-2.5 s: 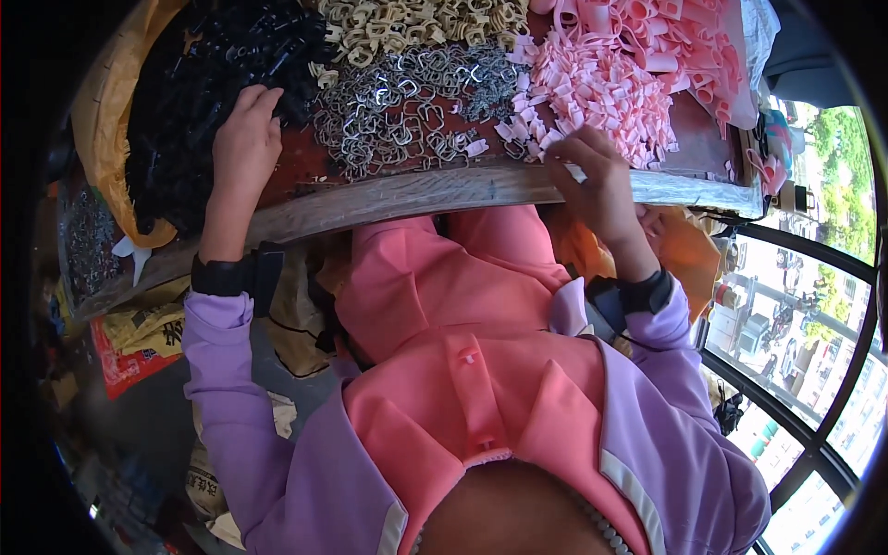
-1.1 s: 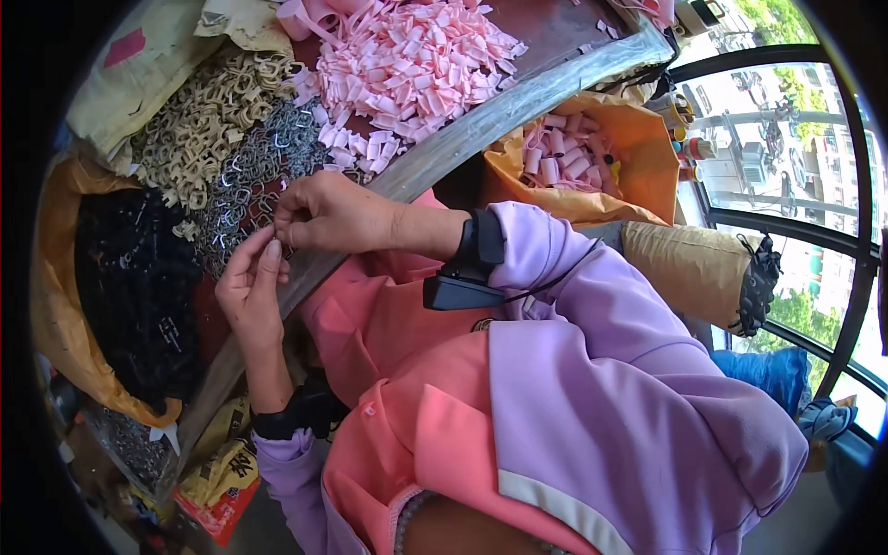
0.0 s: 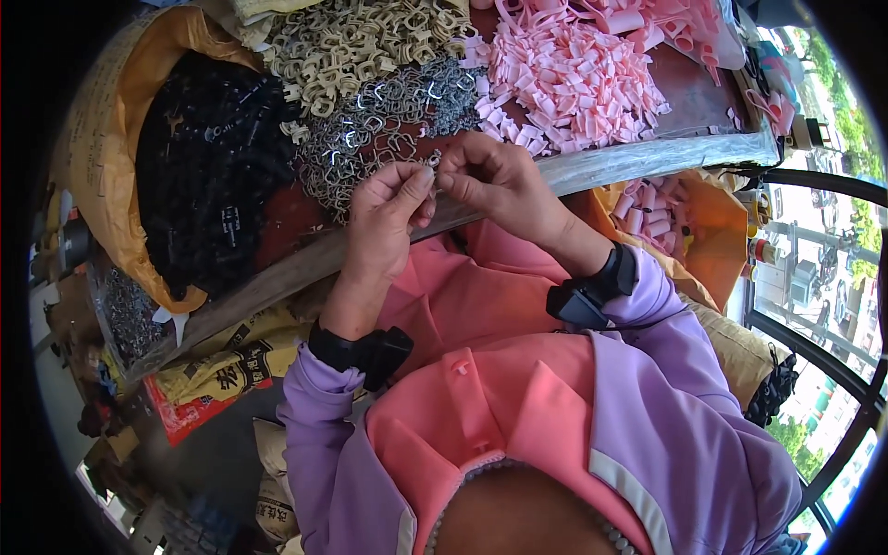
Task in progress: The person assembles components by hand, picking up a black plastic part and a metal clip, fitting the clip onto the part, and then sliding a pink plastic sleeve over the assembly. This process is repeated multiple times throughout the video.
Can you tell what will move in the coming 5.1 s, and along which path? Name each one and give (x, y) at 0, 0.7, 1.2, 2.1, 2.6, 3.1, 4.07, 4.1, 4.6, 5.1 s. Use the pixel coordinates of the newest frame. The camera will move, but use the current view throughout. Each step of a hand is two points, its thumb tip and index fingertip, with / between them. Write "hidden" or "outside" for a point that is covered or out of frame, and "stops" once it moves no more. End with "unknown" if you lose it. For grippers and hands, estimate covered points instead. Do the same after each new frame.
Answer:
black plastic part: hidden hidden hidden (409, 198) (437, 202) (427, 211) (358, 211) (359, 211) (355, 202) (356, 182)
left hand: (424, 169)/(430, 175) (427, 160)/(433, 167) (278, 171)/(278, 150) (396, 189)/(422, 180) (413, 205)/(438, 189) (402, 219)/(429, 207) (337, 226)/(357, 216) (337, 227)/(357, 216) (334, 216)/(355, 207) (335, 198)/(353, 186)
right hand: (442, 183)/(445, 176) (443, 174)/(451, 168) (480, 171)/(479, 155) (460, 204)/(451, 140) (449, 210)/(423, 153) (434, 228)/(414, 178) (410, 169)/(408, 154) (409, 168)/(407, 152) (407, 171)/(403, 157) (397, 156)/(391, 148)

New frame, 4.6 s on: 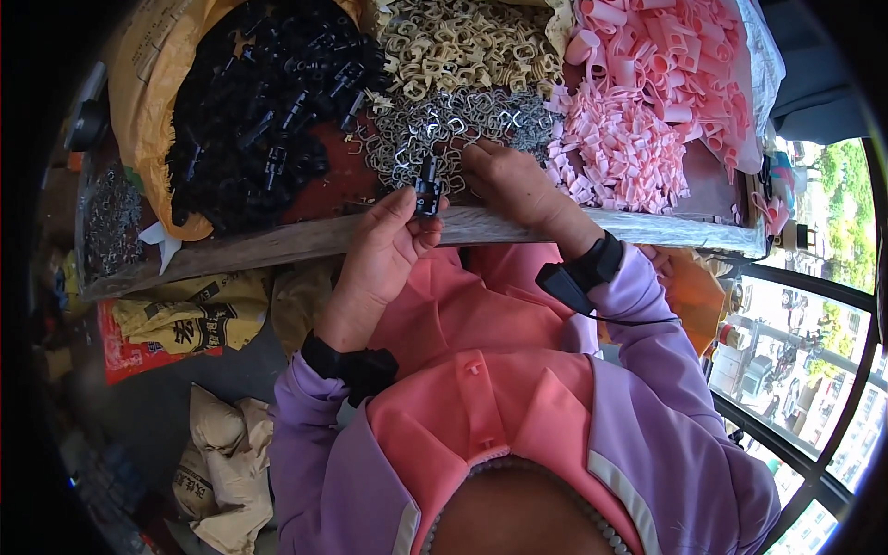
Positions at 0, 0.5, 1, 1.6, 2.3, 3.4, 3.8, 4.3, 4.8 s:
black plastic part: (427, 187) (434, 170) (439, 174) (444, 161) (445, 168) (469, 178) (476, 188) (480, 198) (404, 175)
metal wire clip: hidden (460, 146) (474, 149) (461, 164) (464, 172) (483, 177) (482, 199) hidden hidden
left hand: (404, 192)/(424, 193) (410, 176)/(427, 173) (415, 181)/(433, 176) (420, 166)/(438, 161) (422, 175)/(442, 171) (443, 184)/(451, 192) (451, 190)/(458, 200) (470, 209)/(479, 210) (387, 189)/(403, 181)
right hand: (470, 179)/(471, 165) (473, 162)/(468, 153) (489, 168)/(485, 153) (466, 170)/(466, 158) (475, 183)/(477, 185) (490, 204)/(494, 190) (495, 210)/(496, 198) (487, 221)/(497, 202) (439, 154)/(435, 138)

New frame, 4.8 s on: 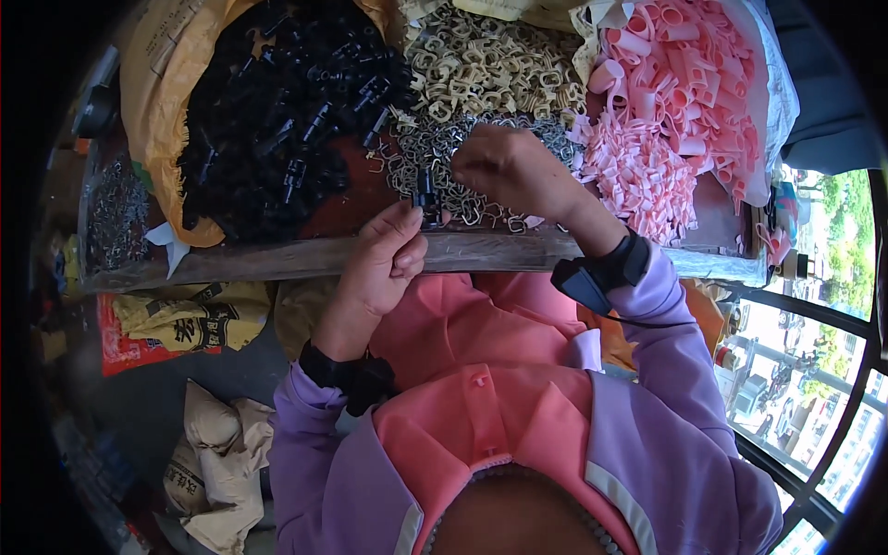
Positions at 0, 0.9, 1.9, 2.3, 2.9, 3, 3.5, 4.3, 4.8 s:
black plastic part: (427, 198) (472, 204) (474, 208) (491, 199) (530, 224) (531, 240) (506, 208) (482, 217) (510, 212)
pink plastic sleeve: hidden hidden hidden hidden hidden hidden hidden (715, 143) (588, 201)
beige plastic clip: hidden (511, 191) (474, 215) (488, 210) hidden hidden hidden hidden hidden
small pink plastic tab: hidden hidden hidden (522, 216) (521, 235) (521, 251) (497, 207) (471, 219) (497, 210)
left hand: (410, 212)/(426, 204) (453, 218)/(466, 211) (460, 214)/(468, 217) (472, 212)/(482, 203) (511, 235)/(522, 235) (515, 244)/(525, 247) (486, 196)/(497, 214) (457, 210)/(470, 214) (489, 198)/(507, 196)
right hand: (463, 179)/(459, 163) (522, 183)/(504, 187) (536, 222)/(528, 207) (527, 227)/(526, 216) (527, 245)/(534, 221) (532, 259)/(540, 236) (690, 155)/(691, 139) (717, 147)/(726, 130) (599, 167)/(577, 172)

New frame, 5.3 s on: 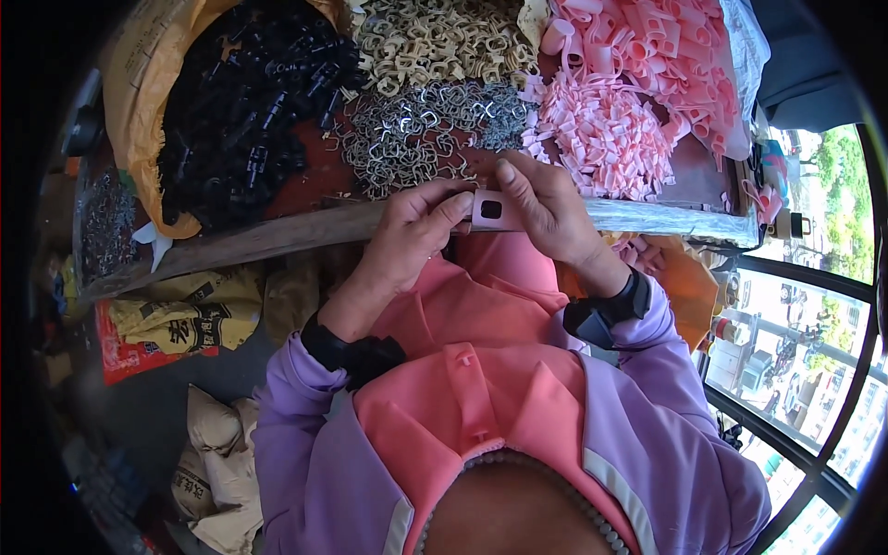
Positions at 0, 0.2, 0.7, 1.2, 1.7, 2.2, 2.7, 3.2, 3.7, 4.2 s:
black plastic part: hidden hidden hidden hidden hidden hidden hidden hidden (381, 169) (407, 167)
black plastic part: (330, 112) (330, 112) (330, 112) hidden hidden hidden (335, 104) (332, 132) (309, 132) (309, 132)
pink plastic sleeve: (497, 211) (491, 218) (464, 211) hidden hidden hidden hidden hidden hidden hidden
left hand: (463, 196)/(477, 188) (462, 205)/(475, 198) (457, 195)/(468, 181) (454, 194)/(464, 188) (451, 189)/(465, 186) (411, 162)/(434, 156) (338, 114)/(324, 99) (325, 122)/(331, 122) (356, 145)/(366, 154) (385, 145)/(420, 157)
right hand: (500, 169)/(479, 172) (501, 173)/(487, 169) (454, 247)/(444, 180) (668, 219)/(684, 206) (699, 296)/(715, 293) (579, 193)/(586, 182) (509, 210)/(504, 192) (508, 180)/(510, 169) (494, 161)/(503, 157) (498, 163)/(496, 162)

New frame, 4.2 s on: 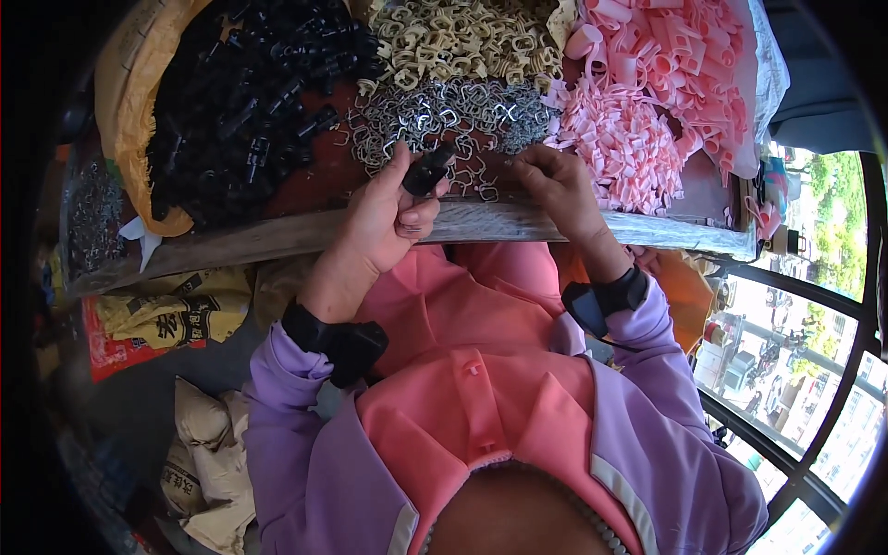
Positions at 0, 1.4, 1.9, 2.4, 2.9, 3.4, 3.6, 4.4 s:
black plastic part: (427, 169) (500, 170) (501, 190) (485, 218) (481, 217) (464, 156) (459, 145) (465, 154)
left hand: (404, 144)/(441, 160) (479, 158)/(503, 169) (482, 187)/(498, 202) (478, 214)/(491, 225) (474, 205)/(484, 220) (447, 166)/(476, 177) (435, 151)/(469, 161) (446, 163)/(466, 169)
right hand: (517, 169)/(515, 167) (518, 191)/(523, 186) (508, 213)/(507, 203) (496, 224)/(498, 217) (489, 218)/(496, 213) (464, 228)/(474, 218) (464, 212)/(474, 203) (504, 182)/(506, 192)

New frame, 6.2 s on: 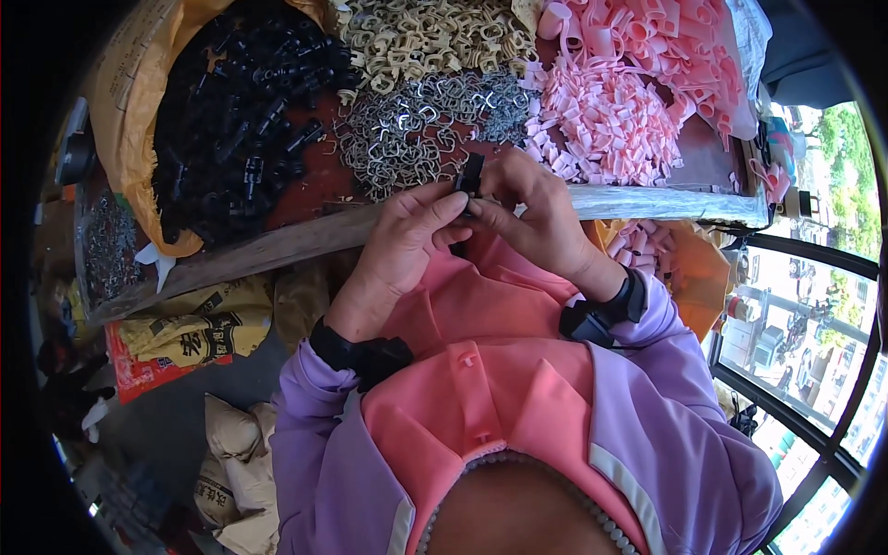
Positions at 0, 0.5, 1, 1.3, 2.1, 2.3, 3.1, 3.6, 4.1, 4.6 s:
black plastic part: (469, 179) (418, 166) (410, 162) (439, 165) (437, 175) (431, 171) (441, 166) (464, 172) (491, 188) (482, 178)
beige plastic clip: hidden hidden hidden (475, 158) (438, 174) (431, 178) (440, 179) (465, 188) hidden hidden
small pink plastic tab: hidden hidden hidden hidden hidden hidden (513, 151) (475, 196) (482, 206) (479, 185)
left hand: (451, 193)/(468, 185) (405, 183)/(422, 174) (396, 181)/(407, 170) (422, 181)/(432, 173) (417, 174)/(433, 173) (416, 178)/(432, 175) (430, 176)/(444, 175) (461, 189)/(468, 180) (470, 197)/(490, 200) (470, 178)/(481, 183)
right hand: (477, 206)/(484, 189) (457, 123)/(457, 102) (475, 75)/(471, 67) (481, 143)/(481, 148) (438, 165)/(443, 155) (437, 160)/(443, 148) (520, 157)/(526, 149) (483, 195)/(488, 179) (489, 212)/(489, 183) (688, 111)/(693, 112)

